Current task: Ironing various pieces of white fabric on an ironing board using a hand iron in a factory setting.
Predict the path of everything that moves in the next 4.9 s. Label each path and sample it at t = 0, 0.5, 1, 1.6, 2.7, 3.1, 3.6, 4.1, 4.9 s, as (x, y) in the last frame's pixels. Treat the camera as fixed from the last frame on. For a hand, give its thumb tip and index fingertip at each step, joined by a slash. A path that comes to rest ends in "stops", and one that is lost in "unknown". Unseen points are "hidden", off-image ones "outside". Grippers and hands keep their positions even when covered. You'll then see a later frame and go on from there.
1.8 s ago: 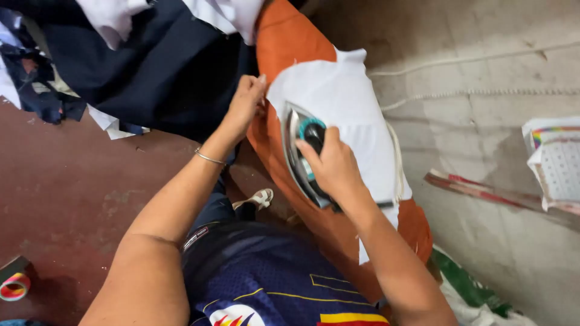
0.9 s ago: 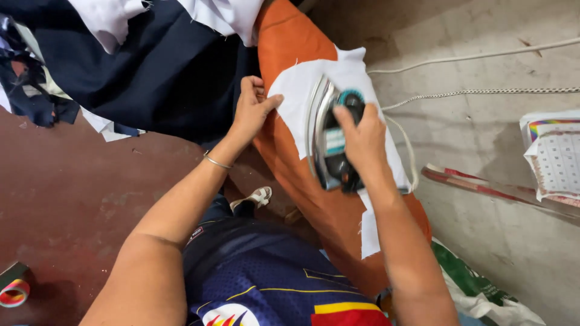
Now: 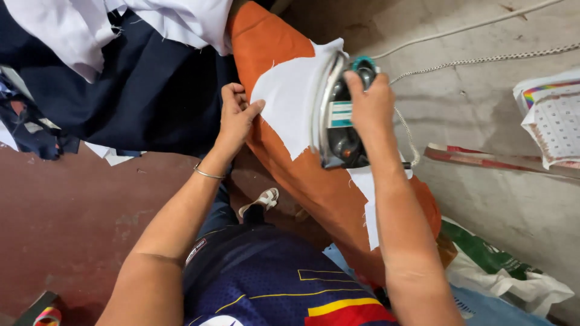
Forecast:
hand iron with teal dial: (343, 113) (300, 140) (351, 127) (386, 213) (389, 156) (388, 178) (387, 165) (386, 248) (433, 285)
white cut fabric piece: (304, 100) (343, 109) (303, 102) (336, 117) (336, 117) (336, 117) (336, 117) (336, 117) (335, 123)
left hand: (263, 102)/(244, 89) (252, 102)/(240, 94) (261, 104)/(242, 96) (335, 133)/(334, 97) (310, 122)/(307, 89) (309, 122)/(306, 89) (310, 123)/(303, 90) (341, 163)/(358, 147) (378, 233)/(383, 230)
right hand: (349, 73)/(370, 82) (290, 115)/(315, 116) (358, 92)/(373, 99) (393, 195)/(402, 201) (393, 129)/(401, 132) (389, 161)/(404, 166) (391, 140)/(396, 139) (386, 235)/(397, 239) (449, 272)/(449, 282)

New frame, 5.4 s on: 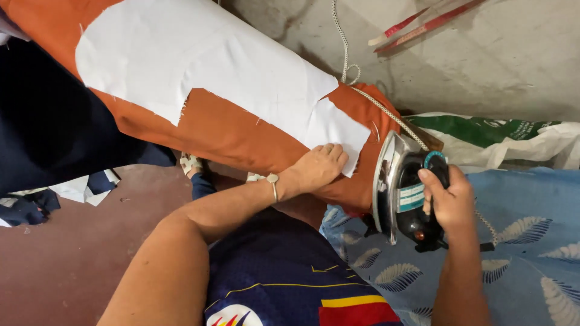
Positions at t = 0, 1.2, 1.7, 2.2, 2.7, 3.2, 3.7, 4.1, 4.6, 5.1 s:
hand iron with teal dial: (411, 195) (306, 77) (313, 154) (363, 213) (400, 200) (341, 136) (312, 146) (299, 107) (302, 122) (284, 87)
white cut fabric piece: (217, 63) (214, 46) (214, 46) (223, 58) (222, 60) (232, 77) (223, 69) (211, 75) (200, 79) (205, 71)
left hand: (336, 161)/(340, 158) (208, 63)/(186, 26) (236, 100)/(234, 73) (295, 143)/(303, 135) (332, 159)/(334, 154) (293, 197)/(291, 195) (136, 73)/(86, 62) (129, 99)/(116, 98) (125, 111)/(113, 106) (153, 37)/(132, 36)
right hand: (422, 171)/(431, 186) (306, 27)/(324, 39) (307, 127)/(332, 129) (358, 189)/(372, 193) (409, 177)/(414, 188) (323, 118)/(349, 111) (301, 127)/(324, 130) (293, 76)/(312, 87) (300, 91)/(313, 97) (278, 47)/(295, 46)

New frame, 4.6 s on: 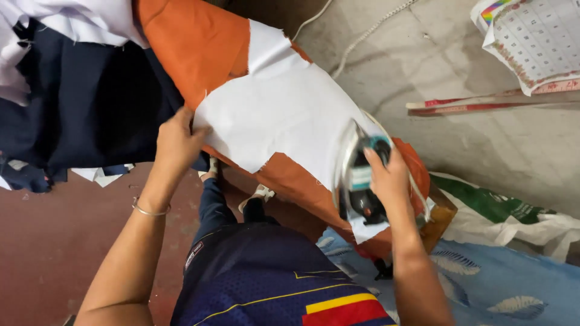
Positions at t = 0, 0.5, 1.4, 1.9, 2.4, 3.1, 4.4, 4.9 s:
hand iron with teal dial: (362, 175) (353, 140) (348, 114) (346, 138) (354, 165) (377, 209) (343, 138) (322, 143)
white cut fabric piece: (285, 118) (294, 114) (294, 113) (292, 114) (298, 115) (308, 125) (290, 143) (280, 139)
left hand: (209, 129)/(198, 121) (260, 76)/(244, 72) (261, 75)/(247, 68) (263, 74)/(247, 69) (264, 77)/(248, 72) (308, 166)/(305, 162) (251, 78)/(229, 58) (207, 66)/(204, 63)
right hand: (370, 150)/(376, 155) (361, 109)/(370, 109) (351, 79)/(364, 92) (347, 112)/(361, 112) (355, 141)/(370, 150) (379, 186)/(392, 193) (341, 111)/(356, 115) (317, 129)/(341, 131)

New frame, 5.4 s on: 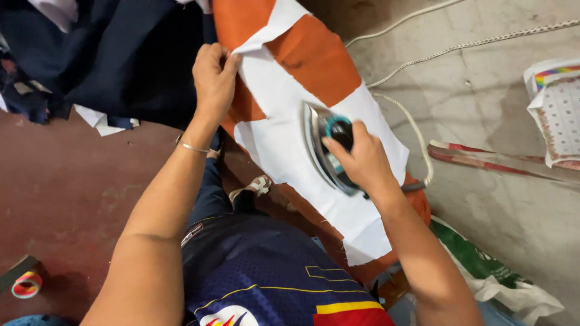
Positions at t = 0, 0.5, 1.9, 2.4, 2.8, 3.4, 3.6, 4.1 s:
hand iron with teal dial: (332, 148) (316, 150) (422, 237) (366, 185) (330, 137) (361, 149) (352, 144) (308, 116)
white cut fabric piece: (290, 140) (283, 147) (320, 118) (311, 128) (296, 140) (306, 131) (303, 131) (311, 155)
left hand: (235, 55)/(229, 65) (239, 115)/(238, 111) (337, 221)/(348, 218) (297, 240)/(298, 246) (232, 124)/(234, 119) (251, 110)/(251, 103) (248, 110)/(250, 104) (246, 107)/(251, 108)
right hand: (328, 141)/(350, 140) (310, 153)/(335, 143) (435, 220)/(440, 234) (367, 175)/(385, 175) (322, 132)/(348, 125) (356, 137)/(374, 127) (348, 140)/(367, 131) (296, 106)/(323, 96)

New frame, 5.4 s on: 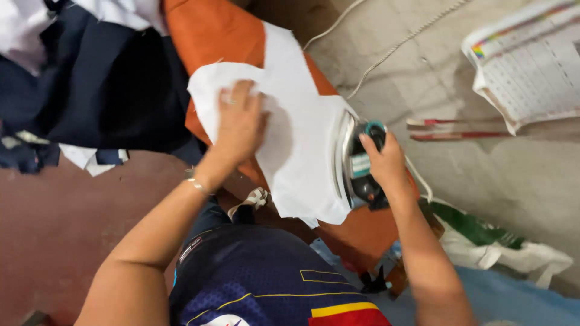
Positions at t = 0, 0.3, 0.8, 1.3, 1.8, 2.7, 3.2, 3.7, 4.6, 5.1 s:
hand iron with teal dial: (361, 165) (404, 210) (435, 213) (318, 136) (247, 132) (237, 144) (217, 134) (348, 180) (426, 249) hidden
white cut fabric piece: (290, 131) (290, 131) (289, 131) (289, 109) (289, 109) (289, 109) (289, 109) (289, 109) (309, 140) (302, 139)
left hand: (266, 114)/(262, 95) (335, 159)/(340, 152) (368, 206)/(364, 208) (164, 134)/(166, 125) (170, 118)/(202, 114) (135, 126)/(183, 111) (136, 129)/(183, 113) (163, 120)/(126, 106) (200, 106)/(207, 90) (211, 86)/(208, 82)
right hand: (361, 132)/(376, 140) (405, 185)/(414, 196) (444, 189)/(455, 201) (302, 112)/(326, 112) (228, 125)/(259, 113) (223, 145)/(252, 129) (195, 137)/(227, 120) (337, 177)/(356, 168) (442, 238)/(444, 225) unknown

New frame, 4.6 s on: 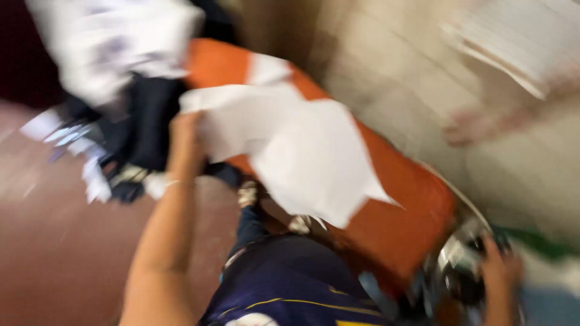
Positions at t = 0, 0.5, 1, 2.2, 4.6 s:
white cut fabric piece: (295, 145) (286, 146) (152, 139) outside (89, 86)
large white garment: (118, 45) (118, 45) (118, 45) (119, 26) (289, 115)
left hand: (196, 126)/(200, 113) (202, 109)/(200, 107) (57, 126)/(50, 121) outside outside

